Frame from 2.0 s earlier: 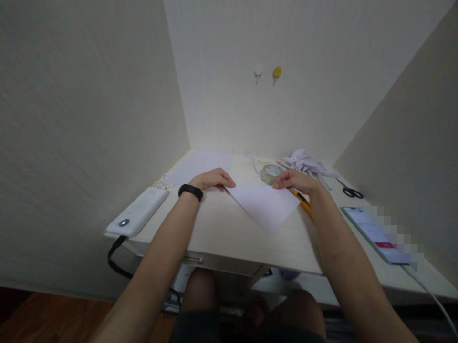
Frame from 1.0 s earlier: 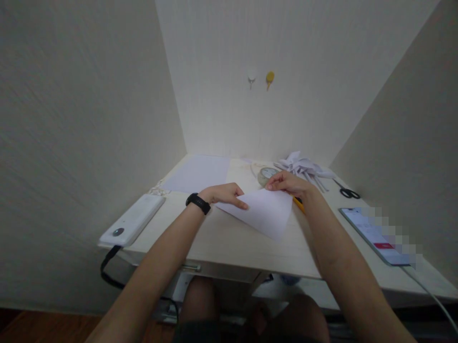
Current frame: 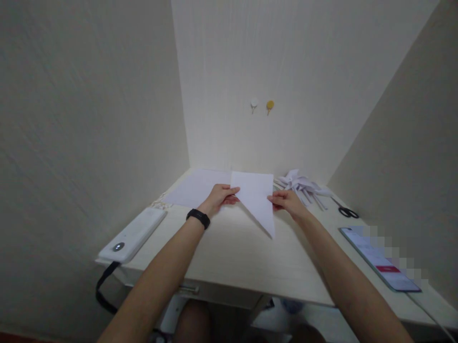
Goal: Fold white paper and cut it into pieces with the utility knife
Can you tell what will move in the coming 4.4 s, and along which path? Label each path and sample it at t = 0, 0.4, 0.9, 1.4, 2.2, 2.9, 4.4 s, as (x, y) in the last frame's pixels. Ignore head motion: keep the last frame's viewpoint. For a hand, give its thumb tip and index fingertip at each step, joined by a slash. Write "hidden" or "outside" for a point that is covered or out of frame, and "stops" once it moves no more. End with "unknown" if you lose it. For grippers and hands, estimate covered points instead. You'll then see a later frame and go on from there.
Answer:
folded white paper sheet: (257, 196) (262, 206) (261, 205) (258, 197) (256, 191) (266, 181) (272, 180)
left hand: (242, 189)/(238, 192) (248, 198)/(245, 200) (249, 198)/(244, 200) (258, 204)/(255, 205) (255, 197)/(252, 201) (266, 217)/(259, 219) (262, 202)/(256, 204)
right hand: (267, 197)/(270, 201) (267, 203)/(267, 203) (267, 204)/(266, 201) (265, 199)/(264, 196) (261, 203)/(260, 199) (266, 195)/(267, 193) (264, 197)/(270, 199)

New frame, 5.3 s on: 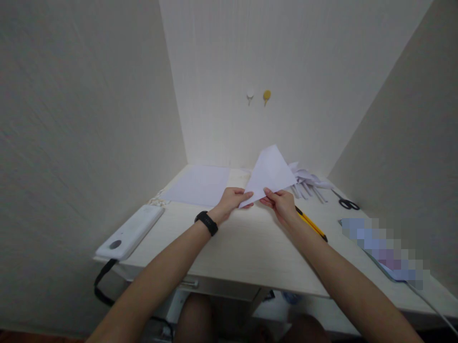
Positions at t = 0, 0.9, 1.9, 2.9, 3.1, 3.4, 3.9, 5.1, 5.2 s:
folded white paper sheet: (269, 173) (248, 190) (245, 192) (245, 194) (245, 193) (241, 198) (244, 197) (248, 191) (250, 188)
left hand: (257, 193)/(253, 197) (240, 180)/(237, 182) (237, 177)/(234, 181) (238, 178)/(230, 185) (236, 175)/(230, 183) (231, 175)/(226, 181) (231, 174)/(228, 182) (238, 176)/(237, 187) (241, 178)/(239, 189)
right hand: (261, 190)/(266, 192) (247, 202)/(252, 207) (245, 206)/(247, 208) (246, 205)/(248, 207) (245, 206)/(247, 208) (242, 209)/(245, 213) (243, 208)/(246, 212) (251, 196)/(252, 205) (253, 194)/(254, 203)

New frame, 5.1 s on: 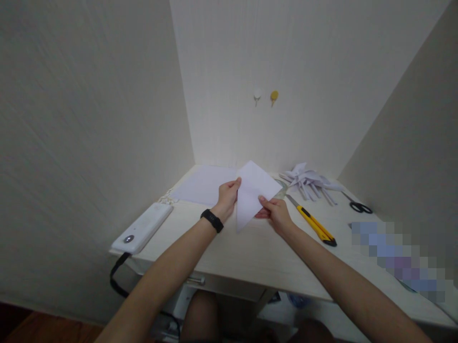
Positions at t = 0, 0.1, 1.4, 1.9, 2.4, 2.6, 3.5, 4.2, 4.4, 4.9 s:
folded white paper sheet: (254, 191) (257, 188) (269, 179) (284, 174) (280, 172) (277, 173) (263, 182) (256, 189) (256, 188) (253, 191)
left hand: (245, 176)/(243, 186) (248, 178)/(245, 189) (267, 204)/(259, 203) (263, 204)/(256, 204) (265, 201)/(260, 203) (264, 200)/(259, 202) (253, 184)/(250, 187) (246, 179)/(244, 180) (245, 179)/(243, 179) (240, 176)/(238, 177)
right hand: (258, 196)/(258, 205) (260, 194)/(261, 204) (273, 185)/(274, 196) (287, 179)/(288, 188) (274, 186)/(277, 192) (275, 185)/(275, 192) unknown

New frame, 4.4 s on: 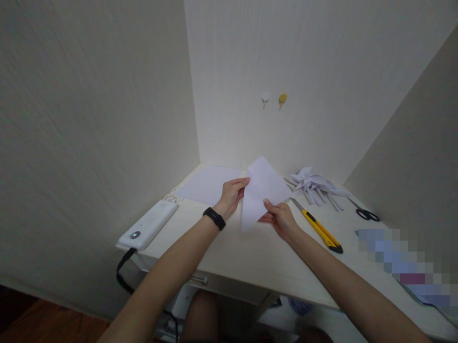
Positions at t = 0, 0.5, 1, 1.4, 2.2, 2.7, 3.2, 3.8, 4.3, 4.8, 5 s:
folded white paper sheet: (262, 190) (259, 193) (256, 196) (256, 197) (257, 192) (252, 192) (247, 223) (248, 225) (245, 224) stops
left hand: (251, 180)/(249, 180) (246, 177)/(244, 178) (245, 177)/(243, 178) (244, 179)/(242, 179) (246, 177)/(244, 179) (247, 196)/(240, 199) (249, 233)/(246, 239) (260, 262)/(260, 249) (251, 262)/(255, 247) (236, 257)/(242, 246) (230, 256)/(237, 246)
right hand: (262, 200)/(261, 206) (260, 203)/(260, 212) (259, 204)/(259, 213) (258, 204)/(258, 212) (261, 202)/(262, 210) (271, 212)/(276, 205) (273, 265)/(264, 240) (271, 263)/(263, 240) (264, 262)/(254, 240) stops

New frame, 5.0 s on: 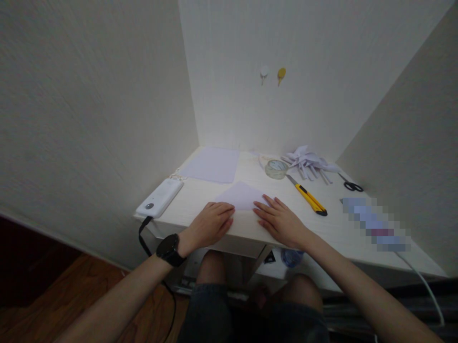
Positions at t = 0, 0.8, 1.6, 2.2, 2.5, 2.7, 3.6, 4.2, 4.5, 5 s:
folded white paper sheet: (242, 196) (242, 197) (244, 196) (247, 197) (248, 197) (248, 198) (252, 199) (259, 204) (261, 198) (258, 182)
left hand: (232, 220)/(237, 213) (230, 219)/(237, 213) (251, 228)/(254, 212) (250, 226)/(251, 210) (249, 226)/(252, 211) (249, 226)/(251, 211) (262, 230)/(262, 214) (259, 230)/(258, 215) (240, 204)/(230, 190) (253, 177)/(253, 178)
right hand: (261, 222)/(253, 211) (271, 219)/(265, 205) (259, 221)/(251, 211) (286, 223)/(279, 212) (283, 219)/(280, 206) (263, 222)/(258, 209) (271, 201)/(269, 195) unknown

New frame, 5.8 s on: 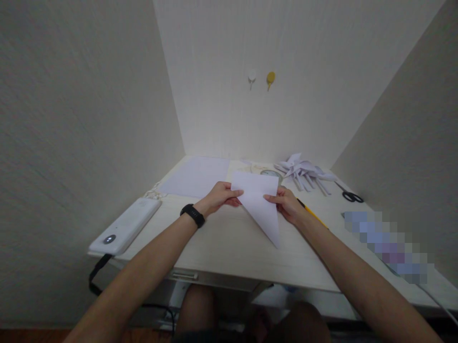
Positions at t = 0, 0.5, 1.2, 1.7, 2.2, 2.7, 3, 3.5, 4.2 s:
folded white paper sheet: (259, 200) (257, 206) (243, 179) (259, 195) (263, 201) (260, 208) (260, 208) (259, 205) (257, 203)
left hand: (246, 193)/(242, 195) (236, 189)/(241, 185) (249, 176)/(243, 178) (258, 196)/(257, 196) (265, 201)/(265, 198) (268, 204)/(265, 201) (269, 203)/(257, 205) (268, 193)/(255, 204) (266, 192)/(253, 203)
right hand: (264, 198)/(262, 192) (265, 201)/(263, 194) (260, 196)/(268, 171) (266, 189)/(266, 193) (272, 185)/(274, 191) (276, 182)/(273, 189) (274, 182)/(273, 191) (269, 186)/(270, 195) (269, 186)/(271, 194)

